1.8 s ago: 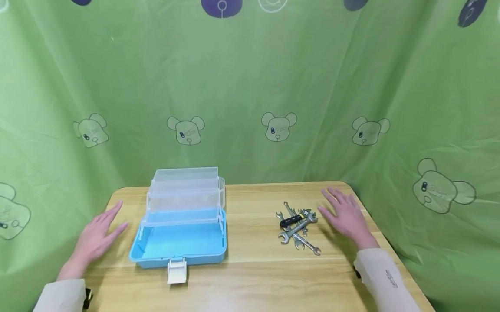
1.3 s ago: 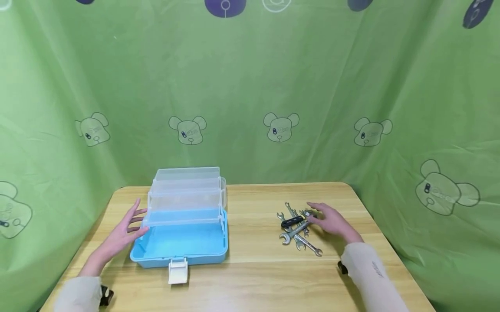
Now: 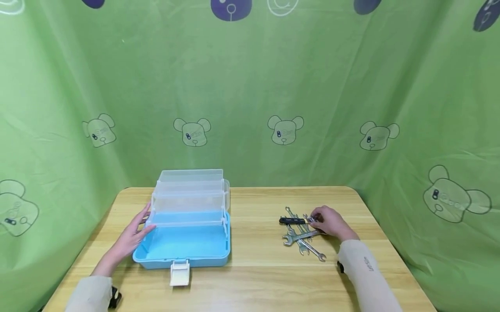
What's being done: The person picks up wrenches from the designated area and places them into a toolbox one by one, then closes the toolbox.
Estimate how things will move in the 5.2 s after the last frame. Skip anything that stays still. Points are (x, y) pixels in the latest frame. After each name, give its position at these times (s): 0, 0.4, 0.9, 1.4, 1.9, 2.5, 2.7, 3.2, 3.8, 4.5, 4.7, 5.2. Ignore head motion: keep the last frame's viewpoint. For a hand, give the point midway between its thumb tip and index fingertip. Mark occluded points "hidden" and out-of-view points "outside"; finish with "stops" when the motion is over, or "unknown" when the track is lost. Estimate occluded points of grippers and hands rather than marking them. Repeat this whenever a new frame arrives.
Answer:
black-handled adjustable wrench: (301, 221) (301, 219) (300, 217) (300, 213) (301, 213) (293, 203) (286, 203) (264, 204) (232, 206) (199, 209) (194, 208) (191, 207)
right hand: (322, 220) (324, 219) (321, 218) (320, 211) (320, 212) (317, 208) (313, 207) (290, 207) (257, 208) (220, 210) (215, 210) (211, 208)

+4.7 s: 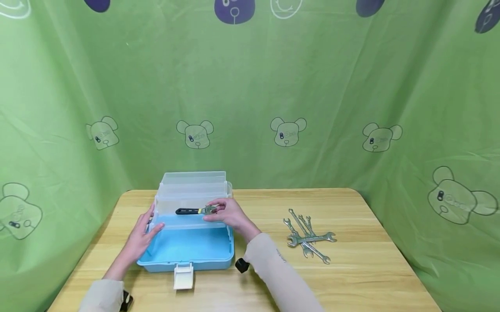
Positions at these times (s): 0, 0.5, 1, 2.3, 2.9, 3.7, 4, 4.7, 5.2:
black-handled adjustable wrench: (197, 211) (194, 209) (189, 209) (186, 212) stops
right hand: (218, 212) (214, 210) (213, 211) (214, 210) (272, 210) (339, 234) (338, 236) (339, 241) (336, 231)

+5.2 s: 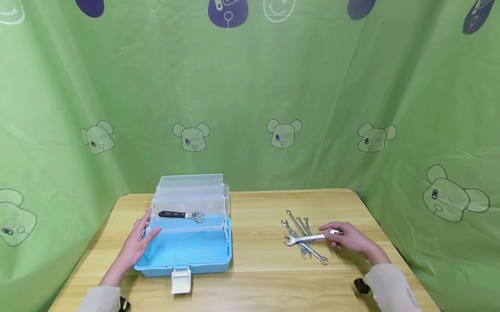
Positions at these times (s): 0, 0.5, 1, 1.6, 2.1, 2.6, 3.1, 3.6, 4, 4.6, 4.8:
large silver open-end wrench: (312, 237) (309, 240) (308, 242) (302, 229) (289, 221) (272, 219) (242, 217) (219, 217) (209, 219) (196, 219) (191, 219)
right hand: (333, 232) (335, 235) (332, 233) (325, 228) (315, 223) (295, 220) (265, 216) (241, 215) (230, 217) (222, 218) (217, 219)

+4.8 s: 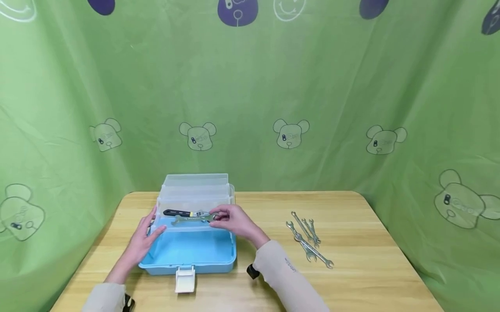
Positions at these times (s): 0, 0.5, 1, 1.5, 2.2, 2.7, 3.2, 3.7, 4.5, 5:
right hand: (222, 219) (215, 222) (215, 221) (216, 220) (216, 219) (217, 220) (243, 214) (320, 236) (338, 259) (337, 262)

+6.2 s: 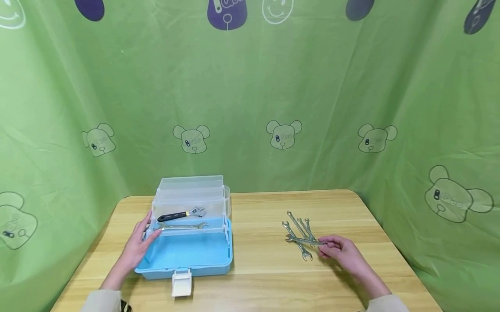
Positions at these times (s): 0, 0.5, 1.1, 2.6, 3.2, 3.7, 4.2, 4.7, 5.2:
medium silver open-end wrench: (308, 241) (304, 237) (297, 227) (218, 217) (207, 218) (199, 217) (190, 219) (188, 220) (186, 221)
right hand: (330, 242) (328, 238) (325, 233) (243, 215) (229, 216) (221, 215) (215, 217) stops

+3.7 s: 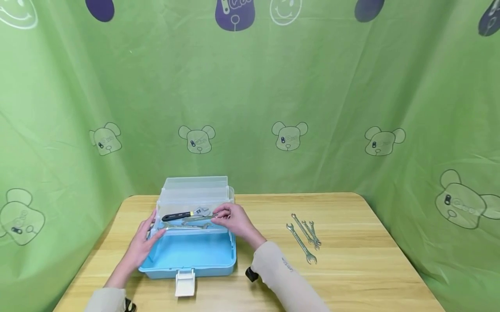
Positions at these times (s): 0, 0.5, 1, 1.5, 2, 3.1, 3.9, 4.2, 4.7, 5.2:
medium silver open-end wrench: (203, 218) (195, 220) (192, 220) stops
right hand: (225, 216) (219, 218) (218, 218) (219, 217) (220, 216) (295, 225) (318, 253) (319, 254) (318, 254) (316, 245)

